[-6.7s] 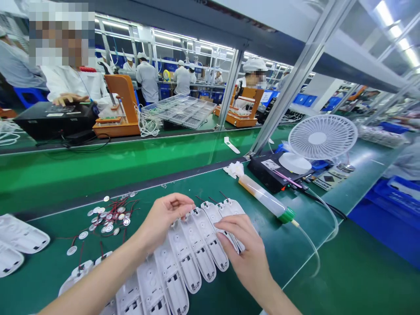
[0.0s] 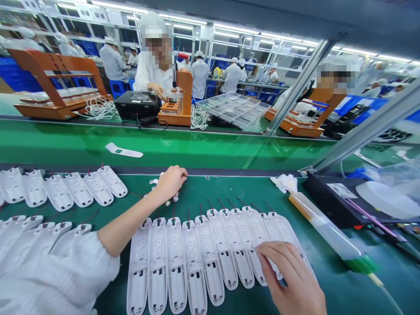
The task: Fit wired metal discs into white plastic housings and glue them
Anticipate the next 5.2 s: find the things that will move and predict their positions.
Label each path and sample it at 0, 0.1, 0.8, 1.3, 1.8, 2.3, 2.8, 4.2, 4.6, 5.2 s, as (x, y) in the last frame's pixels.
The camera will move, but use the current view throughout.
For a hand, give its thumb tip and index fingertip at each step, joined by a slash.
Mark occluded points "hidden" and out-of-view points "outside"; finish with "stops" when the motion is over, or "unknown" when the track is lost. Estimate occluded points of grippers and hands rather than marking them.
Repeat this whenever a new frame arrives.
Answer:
left hand: (186, 178)/(188, 179) (183, 175)/(185, 177) (185, 174)/(186, 177) (195, 172)/(195, 172) (223, 191)/(219, 192) (261, 250)/(242, 243) (197, 194)/(199, 193) (196, 184)/(199, 185) (198, 187)/(199, 188) (198, 189)/(201, 190)
right hand: (260, 256)/(255, 251) (267, 261)/(262, 256) (295, 284)/(281, 280) (321, 293)/(302, 286) (327, 297)/(303, 284) (268, 257)/(252, 253) (262, 252)/(255, 253) (180, 303)/(170, 309) outside/(155, 311) (161, 313)/(154, 309)

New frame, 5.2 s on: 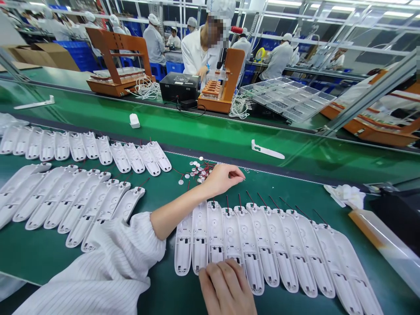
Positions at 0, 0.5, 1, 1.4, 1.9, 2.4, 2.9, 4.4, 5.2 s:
left hand: (241, 178)/(245, 180) (266, 203)/(269, 206) (274, 221)/(276, 222) (226, 164)/(221, 166) (231, 150)/(234, 149) (254, 179)/(255, 179) (268, 240)/(262, 235) (213, 191)/(213, 194) (283, 258)/(258, 249)
right hand: (212, 281)/(198, 273) (274, 243)/(268, 229) (288, 229)/(283, 230) (306, 258)/(300, 259) (243, 301)/(224, 285) (244, 301)/(222, 277) (274, 242)/(265, 241) (194, 282)/(180, 273) (278, 260)/(265, 255)

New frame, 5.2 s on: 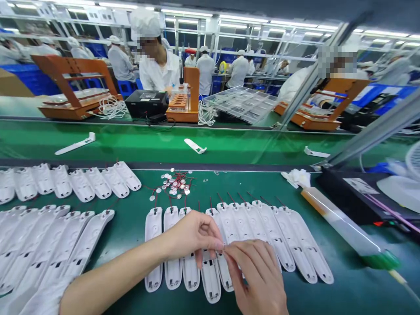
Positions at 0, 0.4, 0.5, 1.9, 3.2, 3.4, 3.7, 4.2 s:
thin pink hand tool with metal tip: (392, 214) (392, 214) (392, 214) (392, 214) (349, 290) (328, 294) (327, 279) hidden
left hand: (233, 249)/(220, 246) (208, 185)/(210, 184) (205, 178)/(206, 179) (289, 225)/(291, 216) (305, 246)/(326, 247) (310, 250)/(323, 246) stops
right hand: (233, 252)/(224, 250) (301, 261)/(293, 259) (318, 268)/(309, 265) (367, 293)/(322, 262) outside/(356, 276) outside/(335, 278) (358, 311)/(333, 274) outside/(323, 267)

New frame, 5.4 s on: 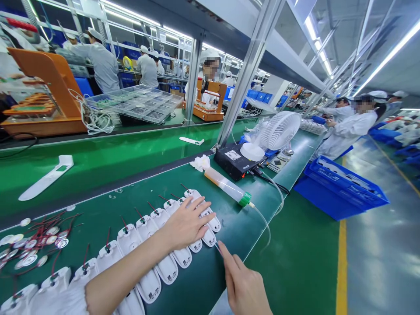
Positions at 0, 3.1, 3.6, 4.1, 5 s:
thin pink hand tool with metal tip: (219, 249) hidden hidden (211, 187) (204, 228)
right hand: (231, 262)/(220, 238) (197, 211)/(201, 199) (194, 195)/(199, 189) (215, 190)/(212, 187) (214, 235)/(205, 222)

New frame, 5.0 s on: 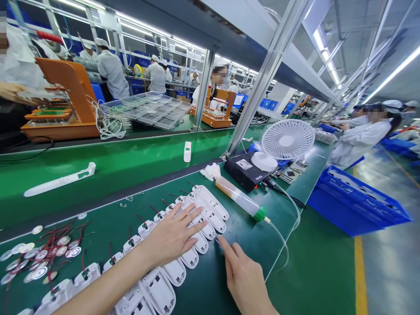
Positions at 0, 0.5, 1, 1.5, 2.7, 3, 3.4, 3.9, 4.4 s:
thin pink hand tool with metal tip: (219, 244) (212, 255) hidden hidden (199, 270) (194, 278) (187, 288) (182, 302) outside
left hand: (197, 238)/(208, 223) (197, 239)/(208, 224) (198, 238)/(210, 222) (198, 237)/(211, 223) (179, 259)/(194, 240) stops
right hand: (230, 253)/(218, 236) (227, 270)/(213, 248) (221, 273)/(209, 246) (211, 270)/(207, 244) (214, 286)/(200, 262) (219, 291)/(198, 263) (198, 306)/(187, 277) (206, 309)/(185, 277) outside/(177, 302)

